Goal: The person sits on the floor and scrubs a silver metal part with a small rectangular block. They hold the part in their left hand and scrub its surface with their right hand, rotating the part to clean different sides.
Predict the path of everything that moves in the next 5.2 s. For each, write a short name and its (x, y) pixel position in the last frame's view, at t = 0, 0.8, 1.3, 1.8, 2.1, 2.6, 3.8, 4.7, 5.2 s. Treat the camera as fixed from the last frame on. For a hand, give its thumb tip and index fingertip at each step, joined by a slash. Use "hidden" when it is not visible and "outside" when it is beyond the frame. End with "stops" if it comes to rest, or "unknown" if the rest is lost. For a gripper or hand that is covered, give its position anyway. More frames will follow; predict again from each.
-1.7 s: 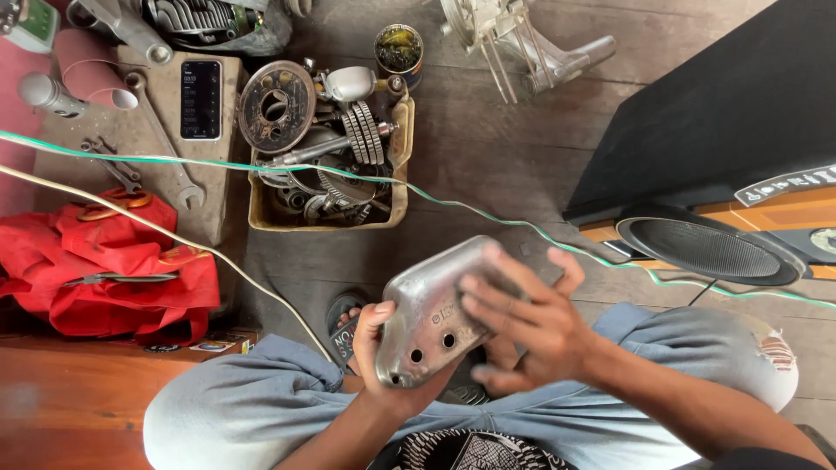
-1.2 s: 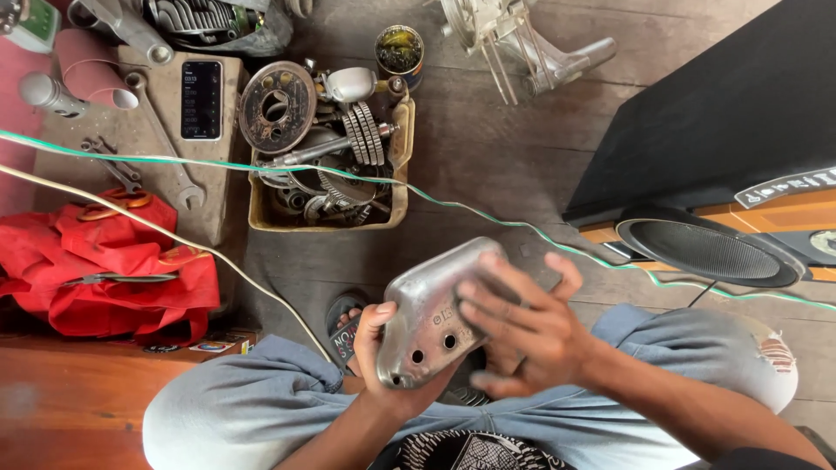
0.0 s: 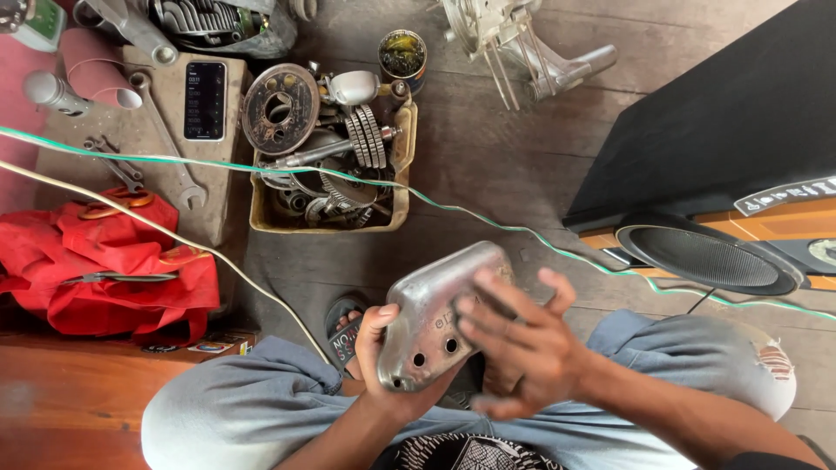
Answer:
small dark scrubbing block: (474, 308) (473, 310) (479, 310) (487, 296) (483, 305) (481, 304) (495, 279) (481, 304) (479, 302)
right hand: (470, 391)/(460, 320) (472, 391)/(461, 317) (476, 389)/(464, 318) (480, 380)/(467, 312) (478, 382)/(467, 314) (475, 383)/(464, 315) (480, 372)/(471, 298) (481, 376)/(467, 307) (479, 375)/(465, 305)

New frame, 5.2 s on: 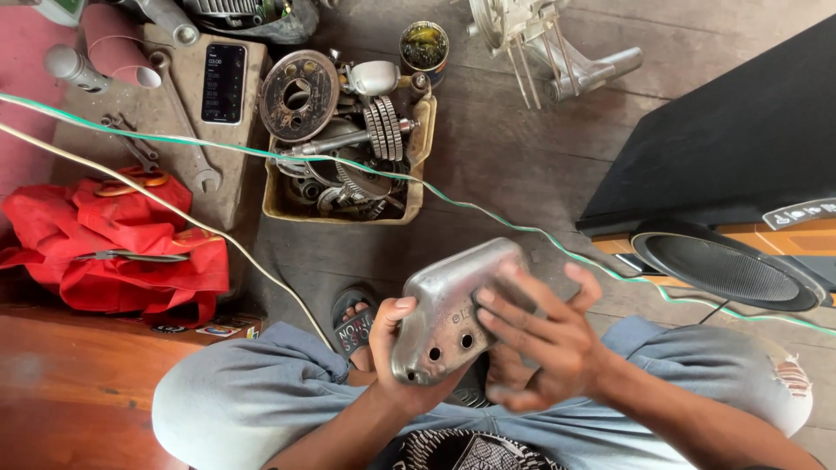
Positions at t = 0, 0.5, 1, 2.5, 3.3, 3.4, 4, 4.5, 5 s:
silver metal cover with holes: (458, 308) (458, 309) (458, 309) (462, 319) (474, 329) (477, 327) (484, 336) stops
small dark scrubbing block: (495, 302) (489, 307) (485, 313) (502, 304) (508, 306) (513, 281) (512, 302) stops
left hand: (404, 303)/(456, 277) (403, 302)/(456, 276) (403, 304)/(456, 279) (414, 323)/(466, 299) (446, 358)/(488, 325) (452, 363)/(491, 335) (464, 373)/(510, 337) (458, 373)/(505, 346) (466, 386)/(512, 340)
right hand: (491, 375)/(481, 304) (486, 382)/(477, 310) (485, 394)/(474, 318) (496, 395)/(487, 312) (513, 406)/(493, 312) (515, 397)/(496, 303) (521, 406)/(500, 313) (527, 396)/(505, 306) (529, 395)/(500, 308)

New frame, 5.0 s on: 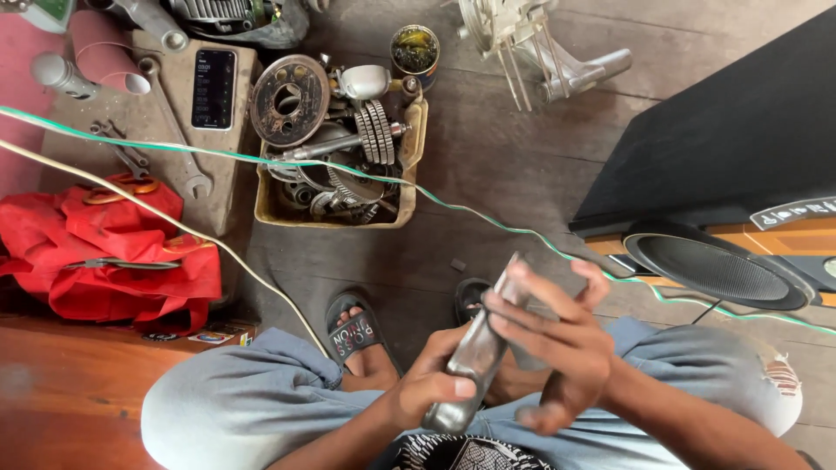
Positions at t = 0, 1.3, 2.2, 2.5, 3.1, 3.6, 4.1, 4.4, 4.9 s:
small dark scrubbing block: (502, 302) (504, 312) (513, 267) (515, 289) (500, 328) (500, 327) (497, 324) (514, 300) (516, 277)
left hand: (459, 389)/(506, 342) (467, 403)/(515, 341) (472, 407)/(509, 373) (472, 407)/(514, 358) (468, 397)/(510, 348) (467, 394)/(509, 342) (465, 390)/(507, 336) (464, 396)/(505, 356) (464, 383)/(506, 345)
right hand: (521, 398)/(492, 311) (523, 399)/(496, 315) (512, 364)/(498, 297) (522, 404)/(495, 312) (520, 415)/(494, 328) (519, 417)/(492, 328) (524, 415)/(492, 328) (524, 387)/(500, 311) (533, 379)/(501, 298)

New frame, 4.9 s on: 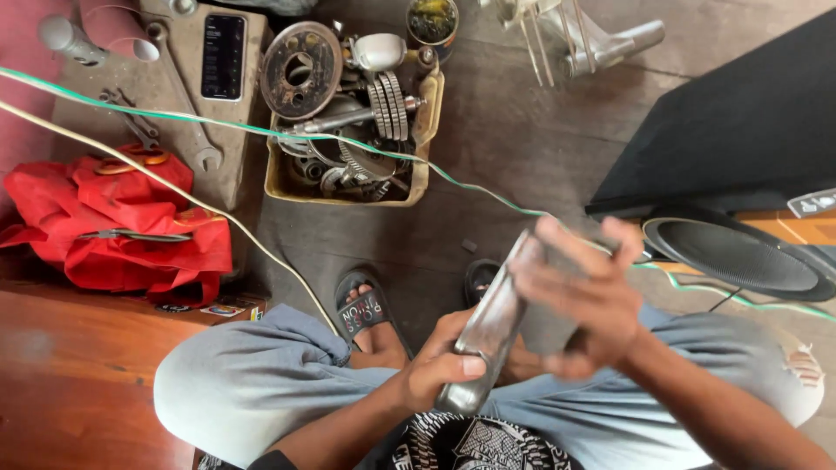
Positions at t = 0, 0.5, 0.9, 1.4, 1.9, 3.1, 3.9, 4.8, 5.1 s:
silver metal cover with holes: (491, 324) (493, 321) (491, 328) (489, 327) (477, 320) (463, 293) (452, 293) stops
small dark scrubbing block: (529, 265) (529, 263) (511, 312) (512, 304) (511, 297) (509, 268) (503, 275) (488, 279) (496, 266)
left hand: (471, 369)/(514, 334) (475, 373)/(517, 327) (474, 372)/(517, 333) (472, 365)/(513, 321) (449, 346)/(496, 326) (412, 293)/(462, 274) (400, 290)/(450, 267) (397, 287)/(444, 261) (398, 286)/(445, 260)
right hand: (542, 367)/(513, 286) (544, 366)/(510, 285) (536, 393)/(506, 314) (523, 384)/(503, 304) (520, 396)/(496, 299) (512, 371)/(487, 287) (501, 384)/(483, 291) (493, 381)/(479, 283) (494, 372)/(481, 274)

